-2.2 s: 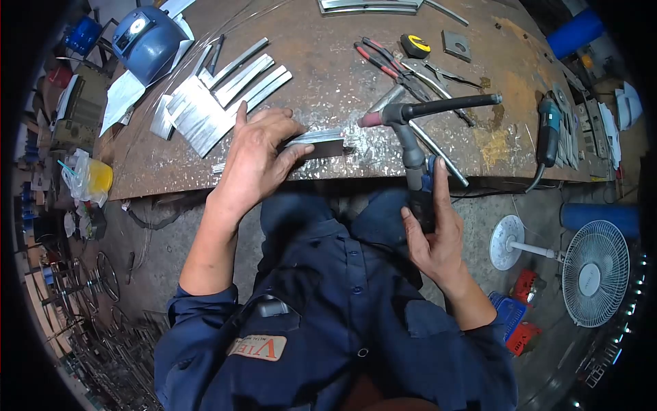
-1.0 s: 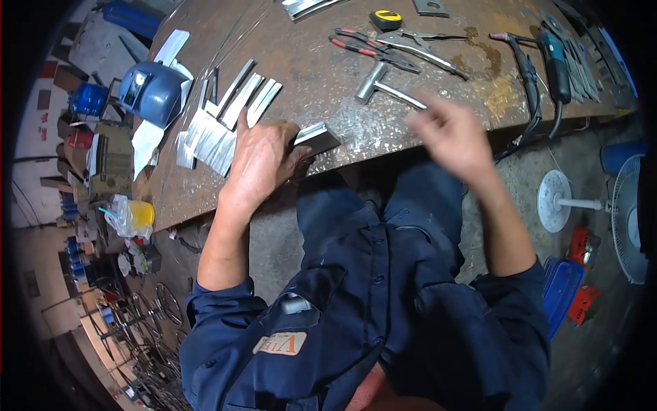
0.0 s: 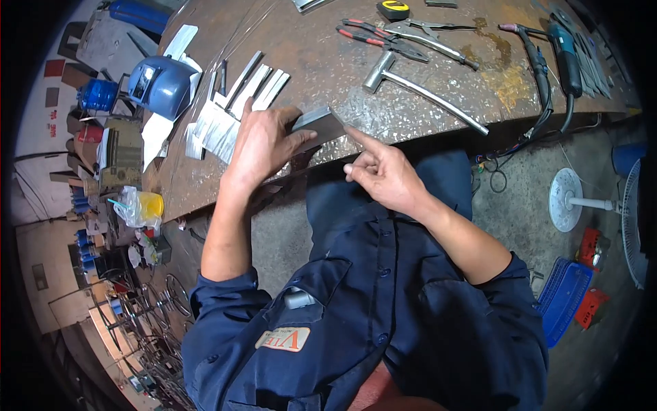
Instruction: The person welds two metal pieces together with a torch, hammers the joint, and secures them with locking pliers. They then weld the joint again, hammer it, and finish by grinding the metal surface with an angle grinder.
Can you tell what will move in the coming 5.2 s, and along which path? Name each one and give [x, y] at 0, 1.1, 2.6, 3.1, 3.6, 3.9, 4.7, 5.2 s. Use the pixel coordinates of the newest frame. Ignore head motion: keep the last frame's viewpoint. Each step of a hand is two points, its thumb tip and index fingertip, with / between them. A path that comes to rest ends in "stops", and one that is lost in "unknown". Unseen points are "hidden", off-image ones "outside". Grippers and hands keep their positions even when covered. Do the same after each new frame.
welding torch with pink nozzle: [538, 62] [538, 62] hidden hidden hidden hidden [516, 49] [445, 34]
stacked cleaver-shaped metal workpiece: [316, 125] [298, 116] [278, 174] [282, 158] [280, 157] [280, 158] [281, 152] [283, 151]
left hand: [310, 133]/[293, 122] [265, 113]/[276, 110] [274, 201]/[259, 194] [276, 183]/[263, 181] [277, 181]/[263, 176] [278, 181]/[264, 175] [272, 180]/[262, 170] [273, 179]/[263, 170]
right hand: [348, 172]/[348, 130] [325, 160]/[334, 153] [307, 158]/[290, 138] [312, 147]/[297, 122] [307, 155]/[294, 125] [306, 155]/[291, 124] [529, 85]/[550, 76] [515, 106]/[533, 53]

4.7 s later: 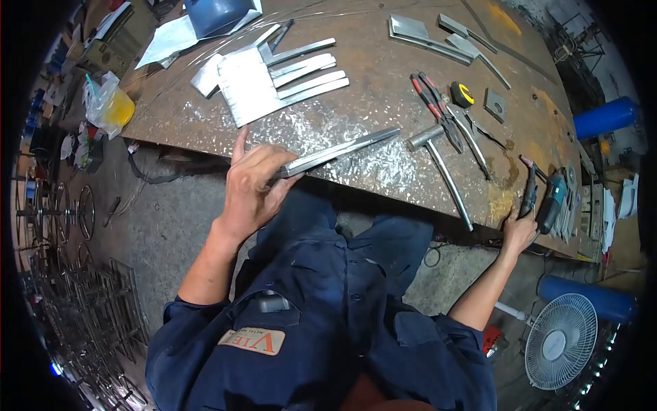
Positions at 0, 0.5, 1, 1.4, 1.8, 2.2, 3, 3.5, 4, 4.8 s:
welding torch with pink nozzle: [530, 189] [536, 197] [400, 176] [397, 172] [395, 172] [395, 172] [441, 156] [432, 151] [427, 151] [435, 153]
right hand: [513, 208]/[532, 210] [510, 229]/[542, 203] [398, 229]/[427, 177] [396, 226]/[422, 174] [394, 223]/[421, 172] [395, 223]/[424, 172] [428, 194]/[461, 155] [420, 192]/[453, 153] [416, 196]/[449, 154] [422, 196]/[464, 158]

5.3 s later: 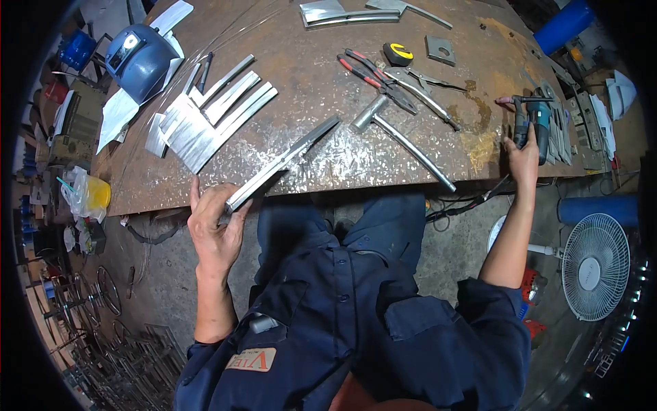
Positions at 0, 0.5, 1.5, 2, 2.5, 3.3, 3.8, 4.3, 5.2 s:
stacked cleaver-shaped metal workpiece: [273, 169] [256, 164] [272, 220] [273, 223] [271, 221] [286, 208] [264, 208] [256, 200] [241, 210]
steel T-shaped hammer: [402, 141] [402, 141] [333, 166] [327, 165] [333, 161] [299, 187] [368, 141] [400, 140] [400, 140]
left hand: [246, 203]/[238, 190] [239, 186]/[230, 174] [250, 253]/[245, 247] [251, 255]/[244, 249] [253, 249]/[247, 243] [282, 231]/[275, 225] [256, 223]/[255, 210] [249, 211]/[245, 209] [249, 212]/[246, 207]
right hand: [505, 138]/[528, 121] [477, 130]/[495, 115] [347, 176]/[333, 151] [347, 173]/[331, 151] [345, 169]/[333, 144] [317, 203]/[294, 180] [371, 153]/[365, 132] [292, 170]/[275, 153] [246, 204]/[231, 192]

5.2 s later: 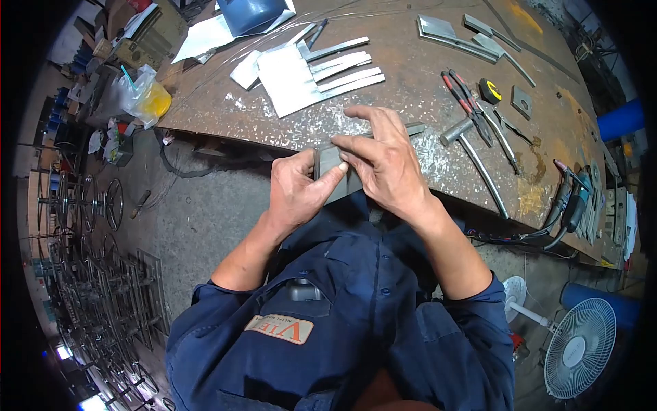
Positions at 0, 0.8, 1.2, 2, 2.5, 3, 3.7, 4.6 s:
stacked cleaver-shaped metal workpiece: [334, 161] [327, 154] [346, 135] [442, 86] [446, 94] [461, 100] [477, 109] [429, 100]
left hand: [336, 168]/[332, 163] [310, 137]/[316, 139] [322, 113]/[322, 92] [464, 35]/[453, 51] [468, 38]/[453, 54] [488, 52]/[469, 65] [464, 135]/[462, 101] [412, 110]/[411, 90]
right hand: [347, 157]/[340, 139] [382, 156]/[387, 142] [400, 148]/[398, 135] [426, 149]/[426, 126] [437, 129]/[436, 115] [465, 116]/[467, 100] [448, 132]/[490, 117] [452, 122]/[475, 106]

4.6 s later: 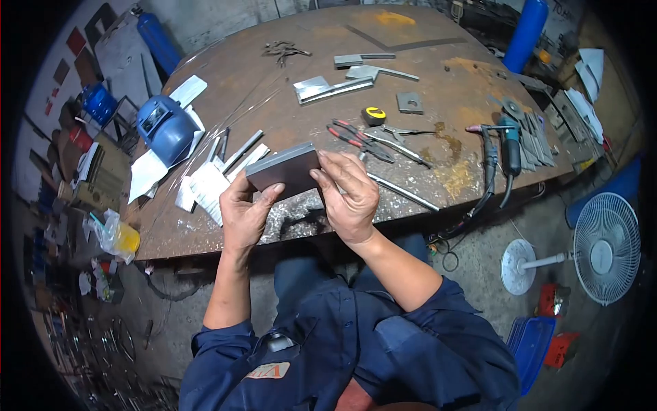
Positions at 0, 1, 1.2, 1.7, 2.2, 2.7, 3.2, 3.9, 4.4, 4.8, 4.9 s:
stacked cleaver-shaped metal workpiece: [287, 173] [282, 152] [287, 153] [328, 148] [323, 148] [328, 149] [325, 150] [311, 156] [318, 162] [294, 207] [294, 215]
steel T-shaped hammer: [395, 189] [395, 189] [395, 189] [395, 189] [395, 189] [395, 189] [395, 189] [395, 189] [395, 189] [395, 189] [356, 185]
left hand: [283, 186]/[277, 171] [265, 160]/[265, 148] [273, 163]/[272, 149] [317, 156]/[295, 126] [301, 159]/[292, 139] [310, 163]/[302, 145] [307, 163]/[297, 138] [293, 166]/[275, 146] [303, 175]/[293, 159] [286, 214]/[284, 200] [286, 221]/[285, 209]
right hand: [313, 177]/[316, 157] [301, 171]/[312, 134] [307, 169]/[318, 134] [352, 141]/[358, 131] [351, 142]/[357, 129] [355, 139]/[360, 129] [353, 141]/[358, 128] [338, 150]/[344, 132] [347, 156]/[350, 143] [370, 193]/[376, 176] [374, 183]/[377, 172]

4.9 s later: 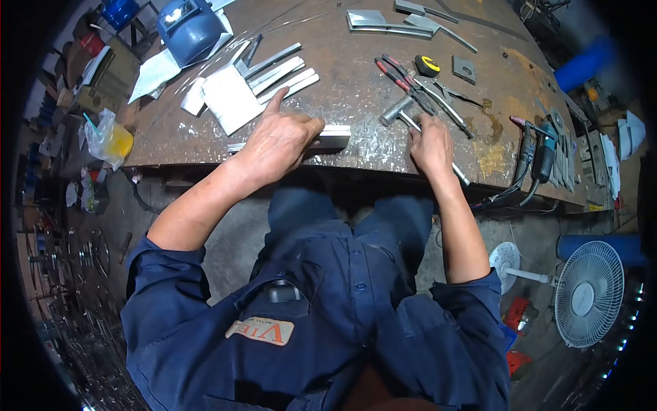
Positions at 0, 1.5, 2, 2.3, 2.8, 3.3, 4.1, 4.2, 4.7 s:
stacked cleaver-shaped metal workpiece: [326, 138] [326, 129] [373, 3] [374, 11] [379, 21] stops
steel T-shaped hammer: [413, 124] [424, 137] [423, 143] stops
cleaver-shaped metal blank: [234, 104] [234, 104] [234, 104] [234, 104] [234, 104] [234, 104] [254, 110] [254, 113] [260, 111]
left hand: [312, 142]/[315, 128] [314, 135]/[309, 121] outside [359, 10]/[362, 12] [405, 43]/[399, 67] [245, 124]/[230, 85] [226, 112]/[217, 94] [227, 119]/[219, 112] [220, 124]/[225, 121]
right hand: [413, 132]/[419, 121] [418, 147]/[419, 123] [412, 138]/[427, 127] [411, 138]/[426, 127] [409, 134]/[424, 127] [412, 135]/[426, 125] [560, 188]/[563, 191] [566, 186]/[568, 190] [566, 166]/[573, 176]

